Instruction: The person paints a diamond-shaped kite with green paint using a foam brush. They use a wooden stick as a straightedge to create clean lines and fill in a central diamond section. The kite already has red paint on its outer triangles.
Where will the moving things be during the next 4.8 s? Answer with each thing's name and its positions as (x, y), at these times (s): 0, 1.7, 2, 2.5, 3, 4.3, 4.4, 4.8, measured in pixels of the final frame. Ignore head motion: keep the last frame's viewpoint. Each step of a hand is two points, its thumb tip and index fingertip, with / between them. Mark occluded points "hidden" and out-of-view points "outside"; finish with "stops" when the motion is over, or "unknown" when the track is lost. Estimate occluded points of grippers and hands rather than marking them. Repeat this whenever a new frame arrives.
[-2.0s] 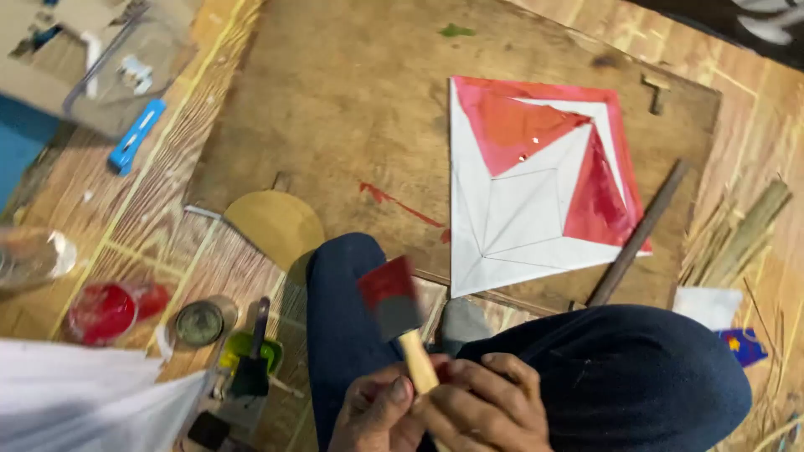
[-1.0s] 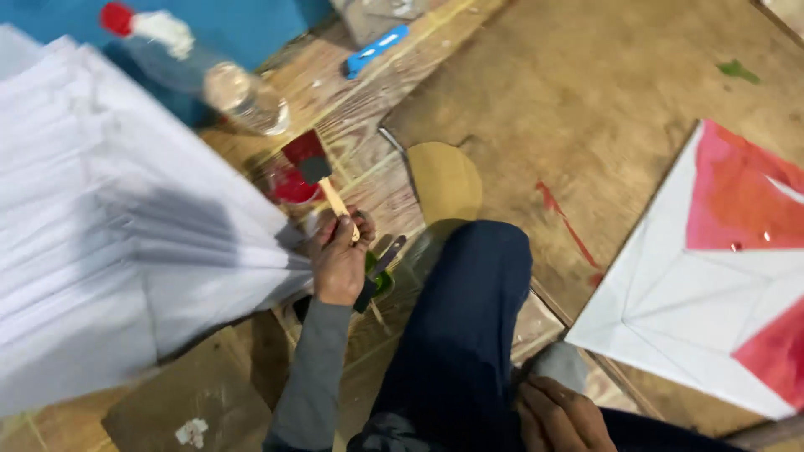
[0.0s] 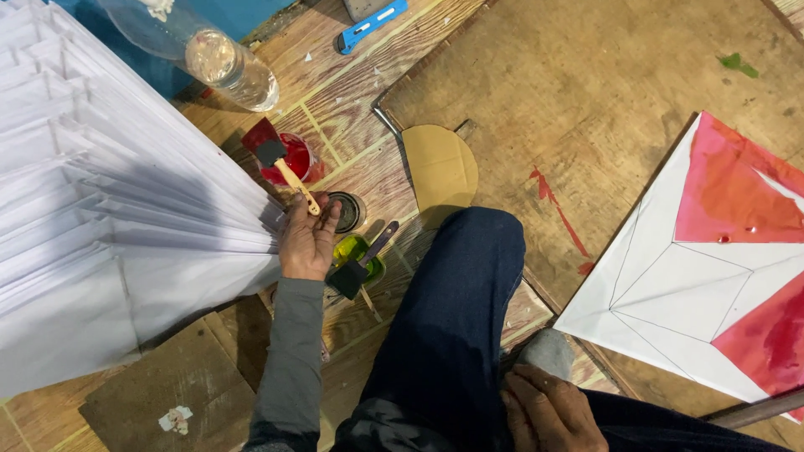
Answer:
dark green foam brush with purple handle: (363, 260) (584, 283) (742, 340) (734, 350) (764, 329) outside outside outside
red and white diamond kite: (706, 261) (706, 261) (706, 261) (706, 261) (706, 261) (695, 271) (694, 272) (703, 278)
dark wooden stick: (756, 411) (756, 411) (756, 411) (756, 411) (756, 411) (756, 411) (756, 411) (780, 401)
left hand: (300, 195)/(314, 196) (571, 297)/(584, 269) (746, 342)/(787, 342) (667, 333)/(688, 324) (636, 259)/(647, 230) (575, 307)/(565, 299) (563, 316)/(557, 304) (571, 332)/(571, 309)
right hand: (505, 384)/(503, 378) outside (718, 391)/(750, 342) (768, 368)/(749, 354) (767, 323)/(776, 329) outside outside (650, 441)/outside

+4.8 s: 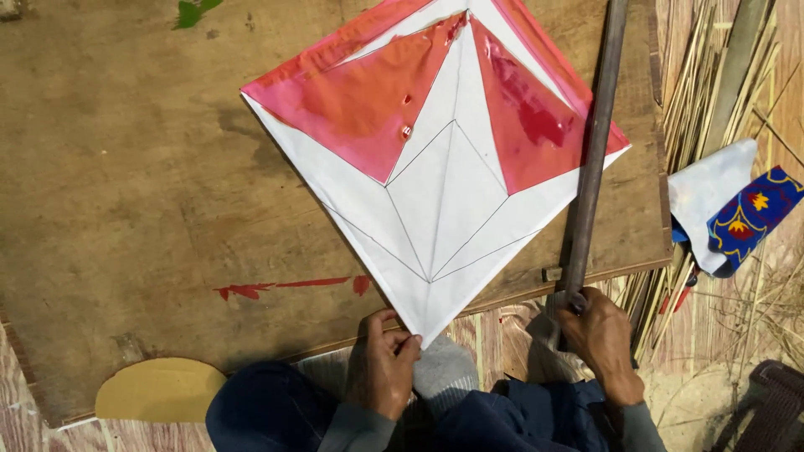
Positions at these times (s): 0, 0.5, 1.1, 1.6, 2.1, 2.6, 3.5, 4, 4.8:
dark green foam brush with purple handle: (580, 305) (551, 348) (543, 357) (541, 355) (541, 353) (542, 353) (558, 225) (499, 196) (466, 195)
red and white diamond kite: (443, 154) (472, 150) (478, 148) stops
dark wooden stick: (597, 148) (449, 168) (416, 207) (415, 205) (417, 203) (418, 203) (425, 212) (421, 203) (420, 202)
left hand: (417, 337)/(400, 315) (448, 333)/(443, 326) (450, 259)/(410, 205) (450, 259)/(416, 207) stops
right hand: (561, 311)/(576, 313) (517, 340)/(515, 325) (492, 350)/(499, 319) (495, 350)/(502, 324) (493, 348)/(500, 319) (494, 347)/(502, 319) (585, 223)/(566, 225) (488, 195)/(490, 185) (459, 195)/(462, 187)

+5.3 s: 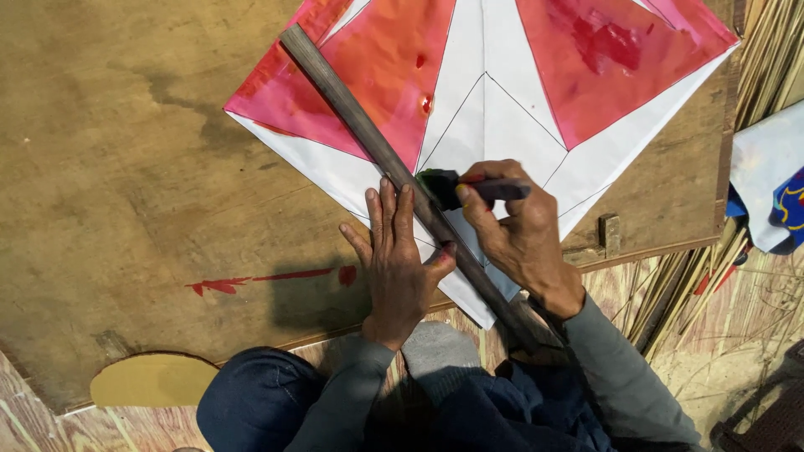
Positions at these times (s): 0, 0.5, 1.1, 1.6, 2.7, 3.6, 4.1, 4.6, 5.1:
dark green foam brush with purple handle: (471, 190) (493, 211) (499, 234) (505, 244) (518, 265) (538, 266) (537, 168) (565, 163) (530, 181)
right hand: (465, 189)/(468, 179) (486, 213)/(488, 203) (497, 234)/(503, 226) (502, 248)/(507, 239) (512, 267)/(523, 259) (535, 269)/(544, 261) (537, 158)/(547, 149) (571, 148)/(591, 148) (528, 179)/(551, 176)

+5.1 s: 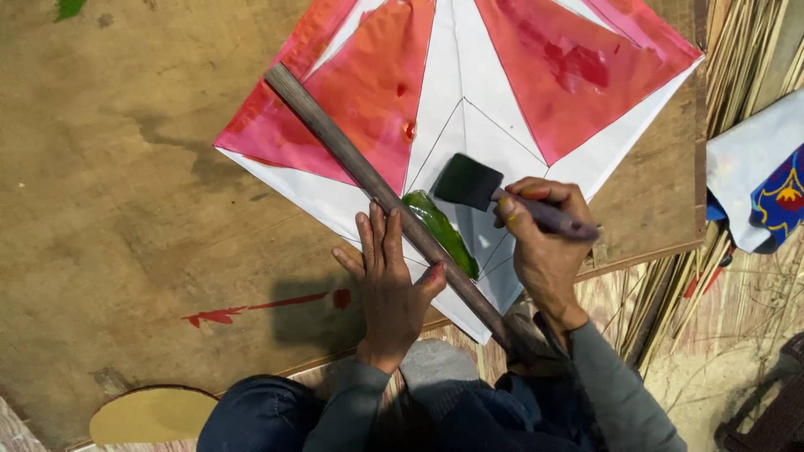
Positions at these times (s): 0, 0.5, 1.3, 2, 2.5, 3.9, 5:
dark green foam brush with purple handle: (509, 200) (507, 173) (505, 157) (496, 169) (487, 186) (469, 214) (506, 170)
right hand: (506, 199)/(528, 194) (504, 174)/(520, 169) (502, 157)/(521, 153) (490, 170)/(507, 165) (480, 186)/(498, 180) (460, 217)/(477, 210) (496, 170)/(513, 171)

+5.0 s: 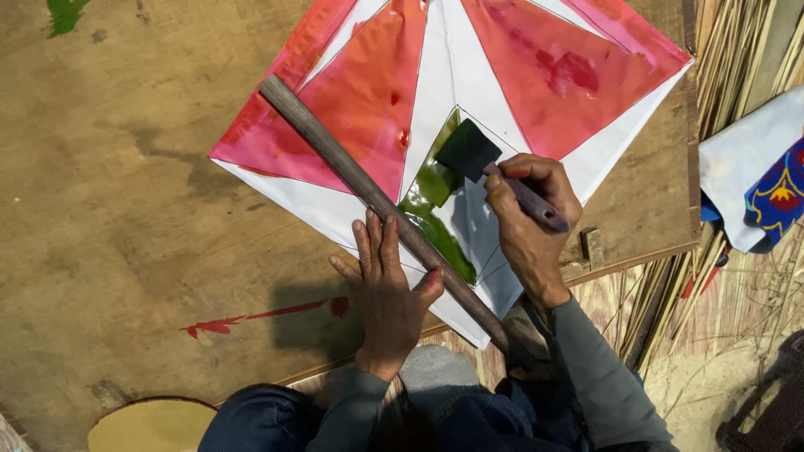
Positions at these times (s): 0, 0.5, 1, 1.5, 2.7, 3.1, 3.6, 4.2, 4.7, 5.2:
dark green foam brush with purple handle: (500, 176) (496, 198) (489, 234) (504, 266) (508, 268) (510, 288) (529, 196) (507, 156) (506, 152) (553, 201)
right hand: (490, 176)/(508, 177) (484, 202)/(501, 197) (488, 240)/(499, 233) (502, 271)/(514, 267) (507, 274)/(516, 270) (508, 297)/(517, 294) (527, 191)/(544, 189) (502, 148)/(516, 149) (500, 147)/(515, 150) (559, 188)/(571, 195)

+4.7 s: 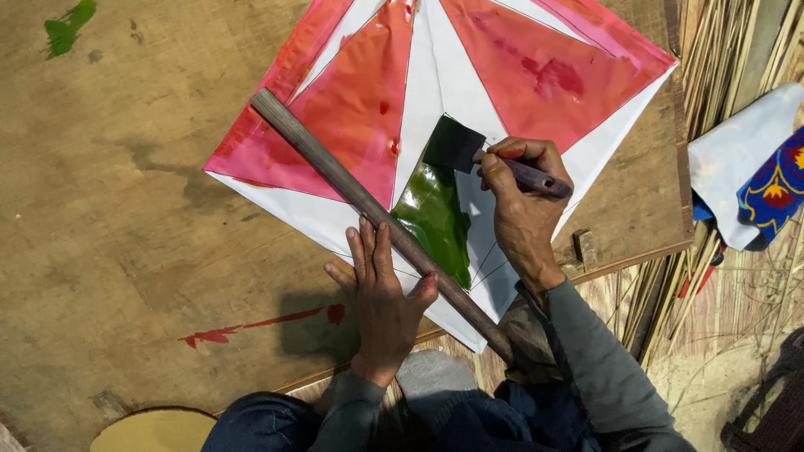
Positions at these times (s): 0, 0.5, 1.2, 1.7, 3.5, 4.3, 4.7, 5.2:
dark green foam brush with purple handle: (492, 159) (541, 207) (548, 357) (566, 367) (636, 373) (580, 360) (565, 341) (517, 342)
red and white diamond kite: (445, 146) (445, 146) (445, 146) (446, 144) (370, 211) (297, 184) (342, 205) (311, 227)
dark wooden stick: (386, 227) (388, 230) (382, 222) (393, 226) (543, 154) (461, 167) (422, 160) (312, 244)
left hand: (438, 283)/(384, 227) (438, 282)/(385, 227) (325, 236)/(298, 207) (227, 162)/(215, 141) (417, 388)/(422, 379) (462, 272)/(457, 271) (525, 264)/(526, 261) (201, 267)/(165, 237)
right hand: (487, 155)/(501, 158) (546, 194)/(558, 200) (487, 354)/(493, 323) (507, 363)/(520, 357) (603, 383)/(606, 357) (557, 372)/(559, 342) (547, 346)/(553, 316) (468, 353)/(466, 323)

